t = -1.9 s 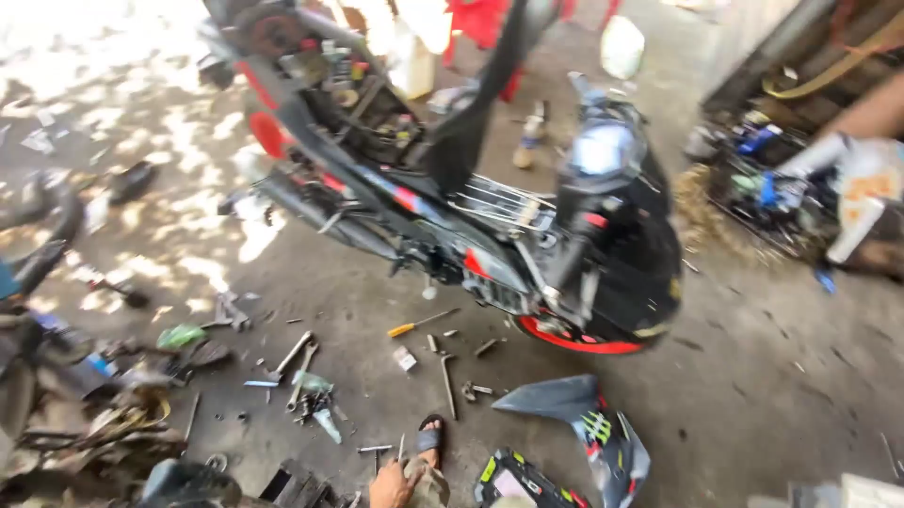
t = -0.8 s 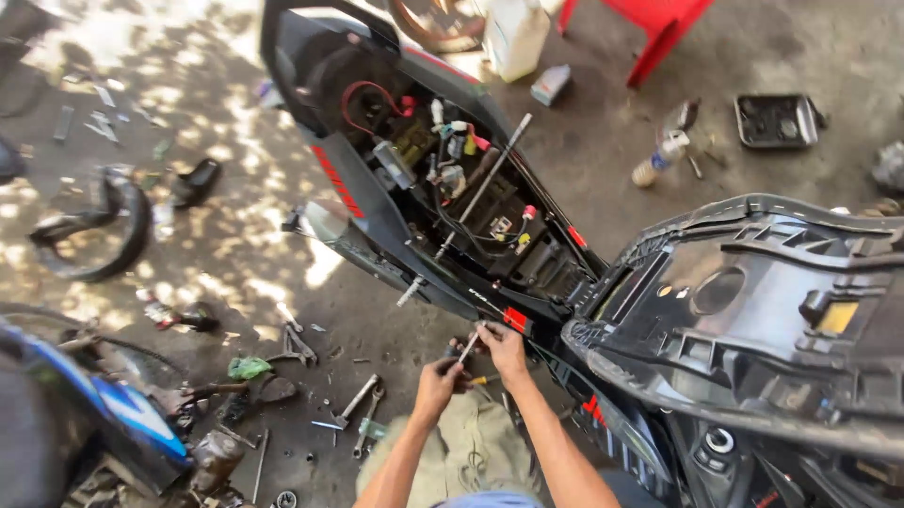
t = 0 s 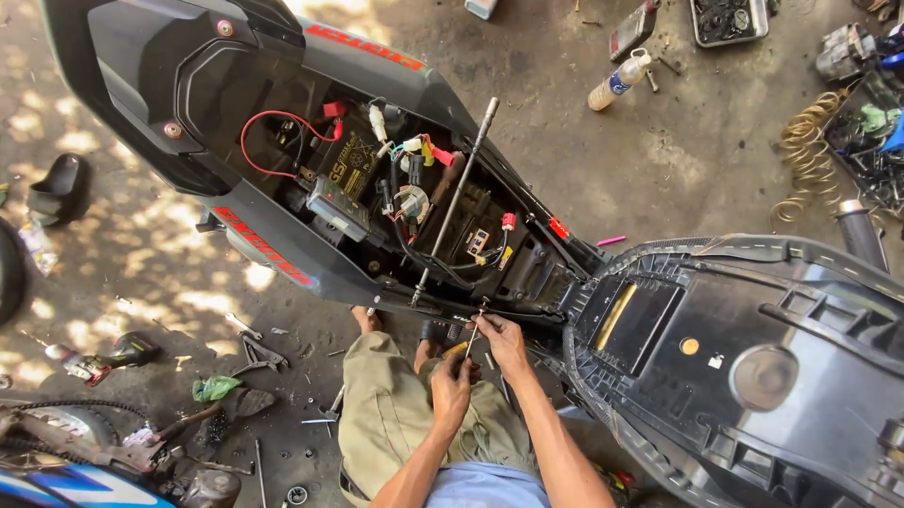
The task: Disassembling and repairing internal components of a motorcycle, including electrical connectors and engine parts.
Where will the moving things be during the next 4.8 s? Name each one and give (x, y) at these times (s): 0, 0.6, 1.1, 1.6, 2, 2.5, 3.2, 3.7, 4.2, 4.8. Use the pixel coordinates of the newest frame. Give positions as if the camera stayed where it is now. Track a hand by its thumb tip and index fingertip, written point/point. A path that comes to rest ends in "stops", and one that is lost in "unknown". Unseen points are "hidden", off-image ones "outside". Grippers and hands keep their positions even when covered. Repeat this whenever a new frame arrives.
small metal hex key: (473, 336) (470, 324) (469, 326) (477, 321) (475, 321) (479, 321) (389, 311) (402, 295) (388, 303) (389, 299)
left hand: (468, 363)/(468, 356) (457, 346)/(476, 365) (455, 332)/(454, 335) (474, 346)/(473, 349) (475, 343)/(474, 344) (476, 339)/(478, 344) (385, 326)/(388, 325) (398, 307)/(400, 308) (380, 322)/(384, 325) (376, 321)/(381, 316)
right hand: (477, 321)/(471, 319) (472, 313)/(467, 313) (463, 320)/(463, 321) (467, 321)/(466, 320) (473, 315)/(477, 316) (485, 308)/(486, 310) (481, 328)/(479, 327) (407, 303)/(402, 314) (399, 293)/(390, 294) (395, 292)/(387, 294)

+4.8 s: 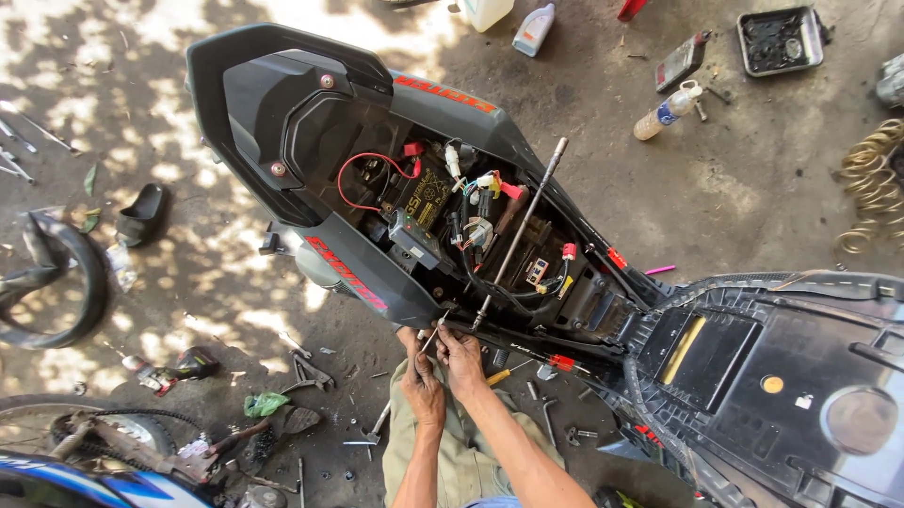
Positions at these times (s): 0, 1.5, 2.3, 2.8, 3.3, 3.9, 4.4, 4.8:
small metal hex key: (434, 333) (432, 339) (444, 367) (471, 363) (498, 359) (453, 323) (450, 319) (447, 317)
long T-handle socket wrench: (521, 230) (521, 230) (521, 230) (532, 240) (546, 234) stops
left hand: (421, 356)/(424, 350) (419, 361)/(446, 385) (401, 381)/(410, 379) (402, 368)/(402, 363) (439, 331)/(444, 321) (428, 312)/(433, 315) (432, 304)/(439, 309) (427, 304)/(432, 309)
right hand: (440, 327)/(433, 328) (439, 334)/(431, 335) (455, 340)/(441, 334) (545, 334)/(538, 347) (480, 353)/(490, 335) (475, 326)/(467, 330) (470, 327)/(464, 328) (472, 326)/(455, 331)

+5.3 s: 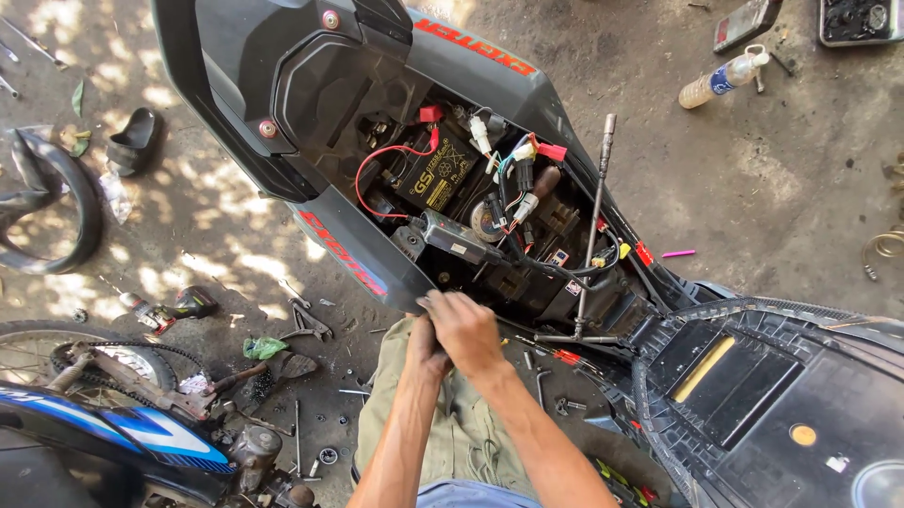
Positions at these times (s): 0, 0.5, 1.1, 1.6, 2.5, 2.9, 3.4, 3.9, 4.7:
left hand: (443, 306)/(441, 305) (448, 313)/(453, 319) (457, 309)/(458, 310) (452, 307)/(458, 313) (435, 316)/(438, 319) (454, 312)/(455, 313) (458, 313)/(457, 310) (429, 309)/(437, 311) (440, 319)/(450, 322)
right hand: (427, 299)/(429, 296) (493, 343)/(481, 346) (475, 332)/(474, 328) (505, 337)/(486, 347) (437, 325)/(441, 317) (493, 332)/(476, 332) (493, 326)/(480, 329) (486, 336)/(478, 329) (488, 344)/(486, 334)

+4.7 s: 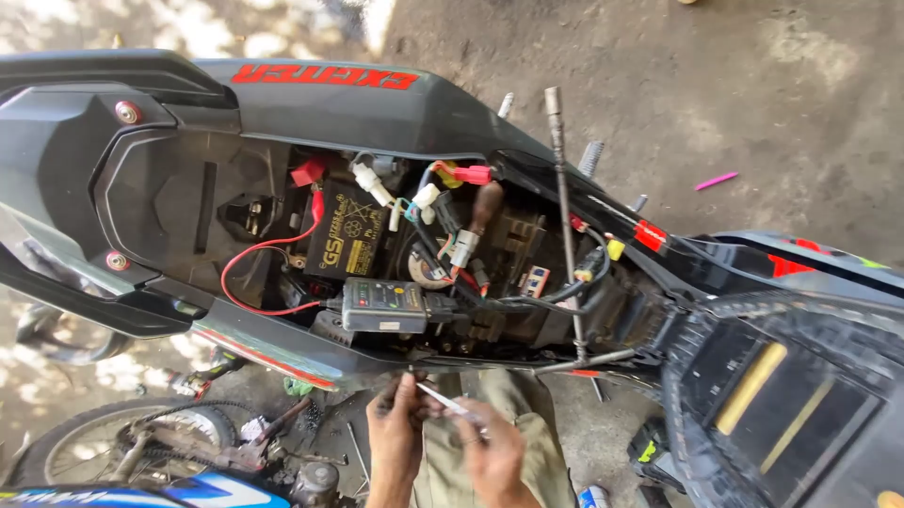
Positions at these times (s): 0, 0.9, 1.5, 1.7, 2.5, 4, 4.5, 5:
small metal hex key: (442, 399) (455, 374) hidden hidden (445, 370) (446, 361) (443, 364) (440, 366)
left hand: (412, 379)/(426, 378) (417, 370)/(427, 373) (408, 393)/(429, 390) (404, 396)/(423, 394) (413, 361)/(422, 365) (415, 357)/(423, 360) unknown
right hand: (460, 415)/(457, 403) (491, 380)/(479, 378) (363, 388)/(361, 374) (371, 406)/(377, 392) (480, 379)/(467, 372) (476, 364)/(462, 360) (360, 374)/(352, 356) (473, 371)/(460, 362)

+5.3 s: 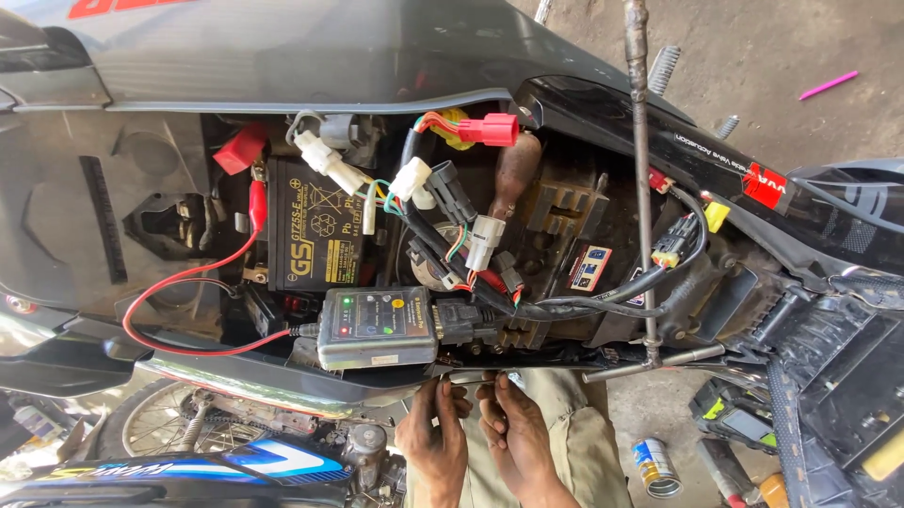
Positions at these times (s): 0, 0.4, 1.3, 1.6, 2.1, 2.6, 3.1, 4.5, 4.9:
small metal hex key: (473, 381) (486, 398) (468, 445) (452, 433) (457, 438) (457, 431) (459, 413) (460, 471) (526, 429)
left hand: (445, 385)/(448, 382) (440, 386)/(459, 388) (459, 479)/(458, 458) (451, 469)/(443, 450) (453, 471)/(451, 451) (426, 448)/(444, 435) (459, 447)/(467, 462) (462, 481)/(460, 469) (533, 427)/(550, 399)
right hand: (506, 382)/(486, 376) (528, 412)/(515, 397) (484, 421)/(475, 424) (460, 415)/(448, 407) (467, 412)/(454, 408) (453, 427)/(452, 414) (462, 423)/(452, 415) (499, 399)/(495, 384) (489, 425)/(487, 426)

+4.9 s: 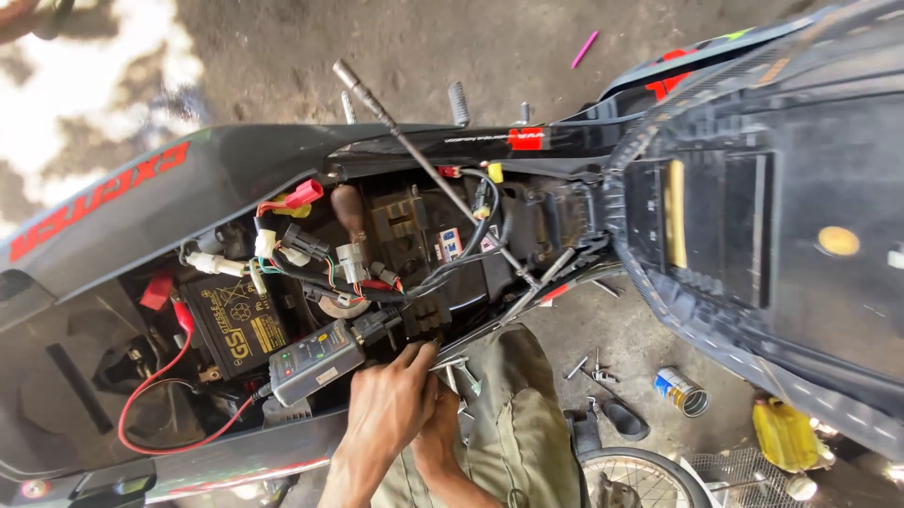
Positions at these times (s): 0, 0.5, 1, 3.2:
small metal hex key: (430, 384) (472, 322) (458, 405) (582, 480)
black side fairing panel with red decals: (586, 279) (586, 279) (586, 279) outside
left hand: (424, 379)/(426, 354) (447, 353)/(439, 356) (426, 414)/(424, 401) (592, 468)/(607, 463)
right hand: (404, 394)/(404, 396) (401, 414)/(397, 411) (510, 502)/outside outside

